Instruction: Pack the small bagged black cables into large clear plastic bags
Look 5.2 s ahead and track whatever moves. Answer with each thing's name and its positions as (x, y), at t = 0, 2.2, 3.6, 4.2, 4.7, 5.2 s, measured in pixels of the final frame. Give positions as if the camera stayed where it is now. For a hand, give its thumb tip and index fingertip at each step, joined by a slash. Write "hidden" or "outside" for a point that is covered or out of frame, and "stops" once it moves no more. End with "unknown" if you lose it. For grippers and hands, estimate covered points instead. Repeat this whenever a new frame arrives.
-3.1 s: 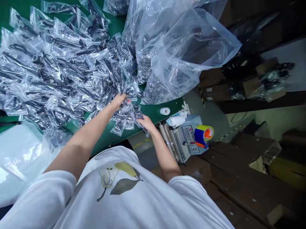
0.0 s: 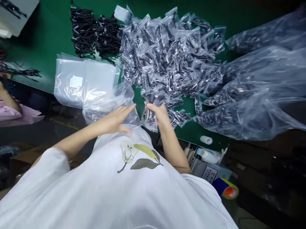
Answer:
large clear plastic bag: (109, 108) (111, 110) (110, 102) stops
bunch of bagged black cables: hidden (186, 110) (198, 111) (215, 96) (203, 97) (165, 102)
left hand: (130, 129)/(135, 110) (137, 116)/(144, 115) (184, 117)/(181, 113) (192, 109)/(183, 105) (183, 112)/(179, 105) (135, 127)/(144, 112)
right hand: (147, 103)/(149, 101) (139, 124)/(138, 125) (182, 116)/(179, 117) (205, 101)/(200, 102) (181, 109)/(181, 107) (157, 104)/(158, 103)

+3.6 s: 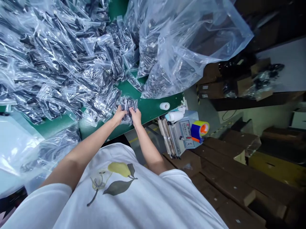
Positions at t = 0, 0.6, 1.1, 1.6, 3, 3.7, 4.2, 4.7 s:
large clear plastic bag: (54, 149) (54, 149) (54, 149) (54, 149) (58, 171) (52, 157) stops
bunch of bagged black cables: (127, 108) (111, 106) (94, 125) (39, 194) hidden hidden hidden hidden
bunch of bagged black cables: hidden hidden hidden hidden hidden (98, 118) (97, 122) (95, 127)
left hand: (129, 111)/(126, 107) (122, 109)/(117, 105) (114, 124)/(111, 113) (62, 212)/(61, 181) unknown
right hand: (130, 108)/(129, 108) (134, 81)/(134, 82) (112, 119)/(115, 112) (75, 149)/(80, 139) (53, 173)/(58, 166) (123, 102)/(117, 99) (124, 104)/(120, 106) (127, 111)/(122, 108)

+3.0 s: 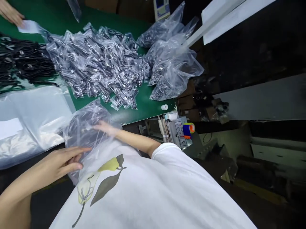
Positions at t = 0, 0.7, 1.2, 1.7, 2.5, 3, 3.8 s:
large clear plastic bag: (87, 135) (95, 115) stops
bunch of bagged black cables: hidden (123, 103) (123, 105) (122, 107) (124, 111) (119, 107) (116, 105)
bunch of bagged black cables: hidden (135, 99) (137, 100) (137, 102) (141, 107) (124, 96) (123, 103)
right hand: (91, 128)/(93, 126) (142, 96)/(137, 94) (141, 99)/(138, 101) (142, 104)/(139, 102) (139, 106)/(137, 107) (125, 100)/(121, 97) (122, 106)/(124, 103)

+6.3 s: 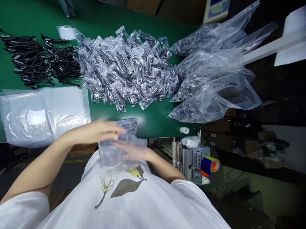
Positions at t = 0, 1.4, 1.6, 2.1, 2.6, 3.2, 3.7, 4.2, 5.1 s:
large clear plastic bag: (122, 143) (123, 136) (123, 136) (123, 136) (123, 136) (118, 137) (120, 137) (120, 138) (122, 135)
bunch of bagged black cables: hidden (98, 103) (97, 103) (79, 119) (95, 110) (159, 167) hidden hidden hidden
bunch of bagged black cables: hidden hidden hidden hidden hidden (90, 99) (90, 99) (90, 99) (98, 91)
left hand: (119, 134)/(127, 131) (98, 102)/(94, 99) (96, 106)/(96, 104) (83, 116)/(82, 114) (102, 122)/(99, 108) (115, 171)/(115, 155) (109, 173)/(109, 167) (107, 174)/(113, 174) (107, 101)/(108, 99)
right hand: (120, 155)/(111, 147) (110, 113)/(108, 116) (111, 110)/(111, 114) (96, 105)/(93, 107) (89, 113)/(93, 107) (132, 159)/(133, 149) (119, 146)/(118, 141) (129, 119)/(126, 119) (112, 92)/(110, 86)

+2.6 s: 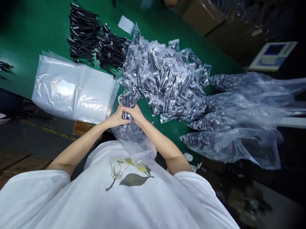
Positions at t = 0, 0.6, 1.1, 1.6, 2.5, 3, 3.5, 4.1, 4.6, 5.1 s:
bunch of bagged black cables: (127, 106) (176, 187) hidden hidden hidden hidden hidden hidden hidden hidden
bunch of bagged black cables: hidden (135, 97) (135, 97) (135, 97) (134, 87) (124, 98) (110, 113) (117, 104) (115, 103) (124, 106)
left hand: (131, 120)/(131, 105) (139, 174)/(139, 159) (127, 172)/(127, 165) (127, 173)/(129, 174) (134, 98)/(135, 96) (119, 108)/(118, 104) (107, 114)/(110, 111) (122, 108)/(117, 105) (121, 105)/(118, 104) (128, 111)/(126, 106)
right hand: (121, 106)/(125, 101) (151, 167)/(152, 158) (131, 146)/(131, 141) (148, 124)/(144, 123) (144, 92)/(143, 86) (142, 104)/(138, 106) (127, 107)/(124, 111) (119, 112)/(118, 106) (141, 98)/(141, 93) (129, 114)/(129, 104)

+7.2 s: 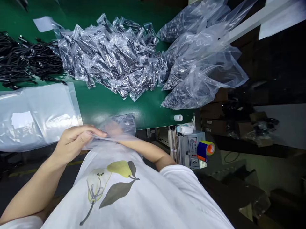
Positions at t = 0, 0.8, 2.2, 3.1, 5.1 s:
large clear plastic bag: (114, 130) (122, 126) (122, 126) (122, 126) (119, 130)
bunch of bagged black cables: hidden (124, 99) (120, 102) (96, 102) hidden
bunch of bagged black cables: hidden (140, 99) (138, 103) (114, 94) hidden
left hand: (91, 132)/(106, 138) (125, 101)/(129, 100) (117, 104)/(119, 104) (99, 100)/(101, 100) (104, 143)/(111, 137)
right hand: (102, 131)/(105, 132) (137, 105)/(137, 105) (137, 108)/(136, 106) (111, 97)/(111, 97) (130, 140)/(130, 137)

